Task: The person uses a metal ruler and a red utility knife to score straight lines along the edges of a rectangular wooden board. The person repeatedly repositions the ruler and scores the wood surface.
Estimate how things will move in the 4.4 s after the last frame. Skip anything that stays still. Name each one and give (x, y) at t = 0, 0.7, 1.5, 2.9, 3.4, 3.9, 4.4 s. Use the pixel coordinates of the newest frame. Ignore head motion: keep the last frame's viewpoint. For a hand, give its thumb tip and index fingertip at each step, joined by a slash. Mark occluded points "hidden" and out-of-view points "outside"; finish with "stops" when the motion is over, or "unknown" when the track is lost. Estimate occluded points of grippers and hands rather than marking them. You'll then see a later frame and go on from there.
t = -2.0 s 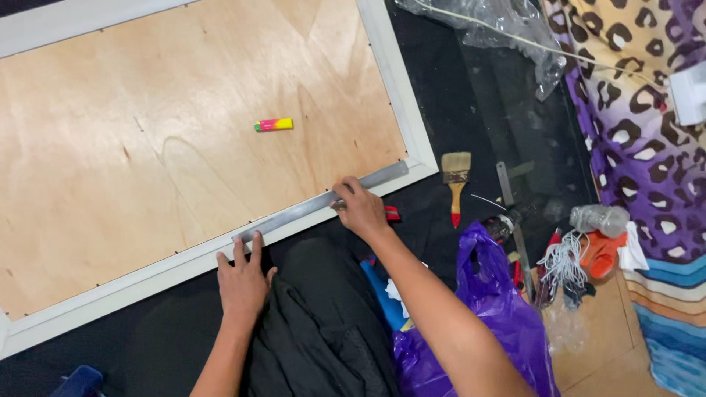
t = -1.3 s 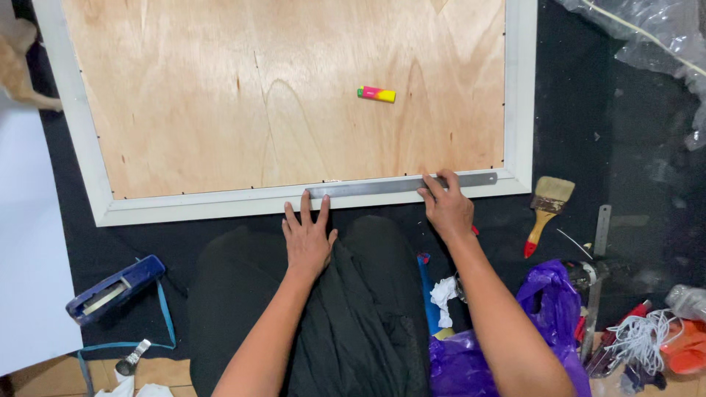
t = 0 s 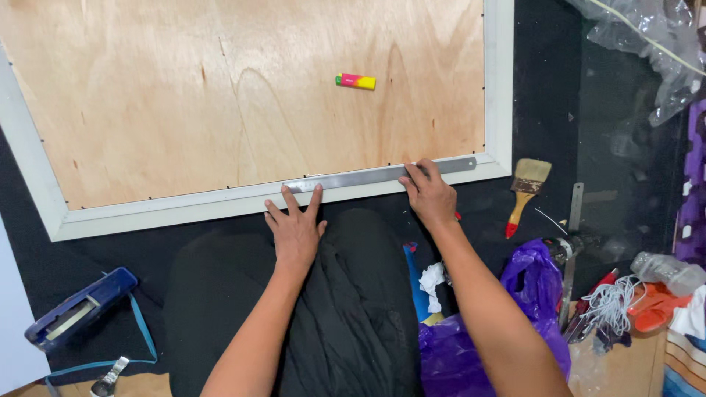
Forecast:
red utility knife: (442, 202) (449, 198) (434, 158) (430, 159) (431, 163) (437, 173) (427, 192)
right hand: (401, 178)/(408, 167) (409, 178)/(420, 158) (396, 167)/(395, 162) (393, 166)/(394, 165) (395, 169)/(395, 166) (401, 165)/(400, 163) (396, 183)/(396, 171)

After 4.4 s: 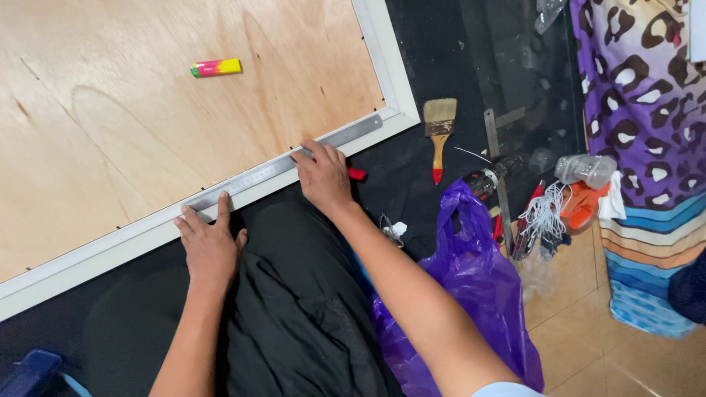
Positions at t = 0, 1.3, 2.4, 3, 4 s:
red utility knife: (334, 167) (366, 178) (321, 151) (324, 140) (320, 117)
right hand: (299, 167)/(294, 154) (348, 165)/(348, 162) (292, 145)/(292, 142) (294, 153)/(292, 151) (291, 138)/(288, 136)

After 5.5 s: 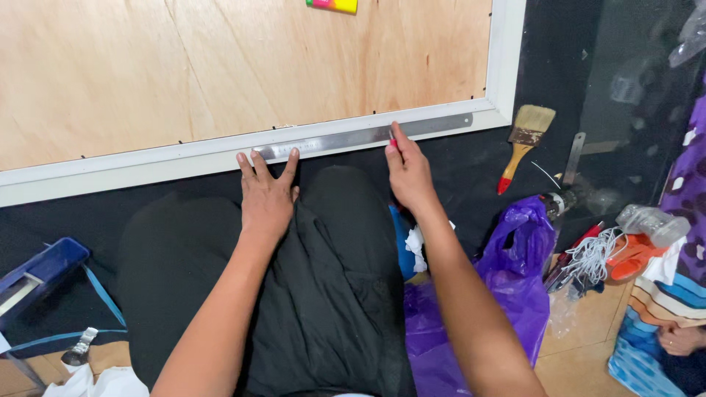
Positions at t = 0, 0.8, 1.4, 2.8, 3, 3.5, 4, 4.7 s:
red utility knife: (406, 161) (402, 149) (402, 154) (300, 167) (277, 169) (277, 168) (276, 172) (264, 177)
left hand: (296, 190)/(295, 151) (298, 191)/(296, 152) (297, 190)/(296, 151) (279, 203)/(253, 153) (277, 203)/(255, 157) (276, 202)/(256, 156) (276, 200)/(257, 156) (260, 218)/(247, 174)
right hand: (388, 147)/(394, 125) (384, 142)/(375, 127) (383, 150)/(374, 136) (274, 166)/(273, 148) (252, 166)/(250, 151) (251, 163)/(251, 150) (251, 168)/(250, 153) (244, 171)/(245, 158)

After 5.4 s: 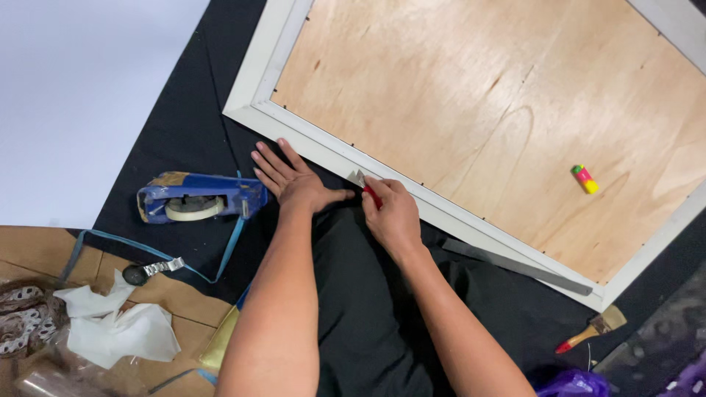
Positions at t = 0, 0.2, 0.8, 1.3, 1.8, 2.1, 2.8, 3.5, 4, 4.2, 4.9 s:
red utility knife: (377, 201) (364, 190) (385, 205) (406, 220) (402, 217) (401, 215) (411, 213) (441, 233) (480, 249) (455, 228) (390, 191)
right hand: (366, 188)/(368, 173) (351, 183)/(353, 168) (372, 197)/(374, 181) (392, 208)/(396, 193) (388, 207)/(392, 190) (380, 207)/(387, 185) (386, 213)/(380, 169) (423, 229)/(429, 213) (456, 245)/(465, 228) (440, 225)/(449, 207) (381, 186)/(380, 170)

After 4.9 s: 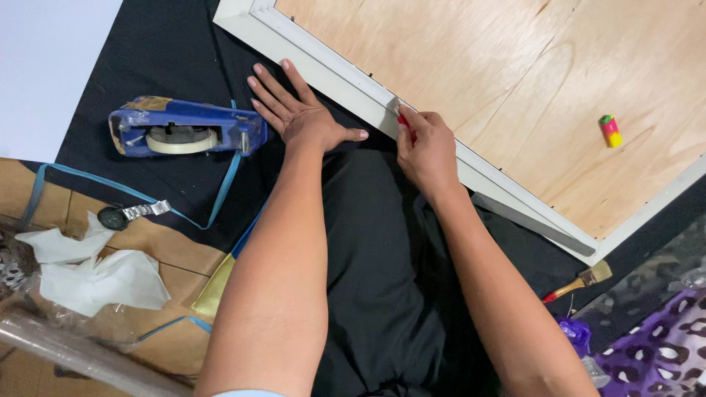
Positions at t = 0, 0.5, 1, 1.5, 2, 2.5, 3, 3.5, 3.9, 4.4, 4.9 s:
metal ruler: (532, 224) (532, 224) (532, 224) (532, 224) (532, 232) (537, 199) outside outside outside outside outside
red utility knife: (411, 132) (413, 133) (422, 161) (532, 226) (530, 240) (536, 212) (605, 3) outside outside outside outside
left hand: (364, 132)/(279, 62) (365, 134)/(279, 61) (364, 134)/(279, 63) (360, 136)/(274, 64) (353, 131)/(264, 58) (349, 120)/(249, 41) outside outside outside outside outside
right hand: (403, 127)/(402, 107) (404, 127)/(403, 109) (405, 160)/(414, 136) (516, 220)/(529, 207) (517, 238)/(530, 224) (521, 205)/(541, 193) outside outside outside outside outside

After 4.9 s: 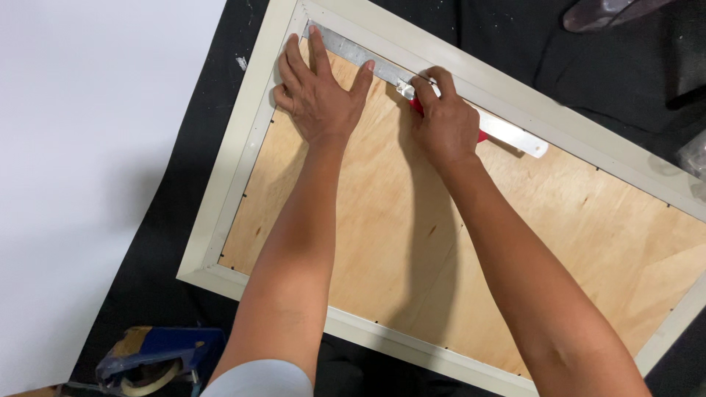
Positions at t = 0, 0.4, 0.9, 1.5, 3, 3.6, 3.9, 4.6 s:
metal ruler: (428, 89) (424, 87) (424, 91) (416, 90) (414, 95) (415, 102) (415, 102) (409, 115)
red utility knife: (438, 115) (495, 150) (502, 140) (499, 102) (503, 88) (488, 130) (487, 131) (479, 162)
left hand: (369, 67)/(311, 30) (375, 67)/(314, 32) (375, 73)/(313, 40) (376, 76)/(315, 43) (375, 82)/(315, 51) (372, 84)/(315, 48) stops
right hand: (415, 108)/(416, 82) (475, 138)/(496, 118) (486, 128)/(500, 114) (459, 91)/(462, 84) (463, 78)/(465, 70) (461, 116)/(450, 100) (456, 118)/(447, 103) (443, 146)/(452, 125)

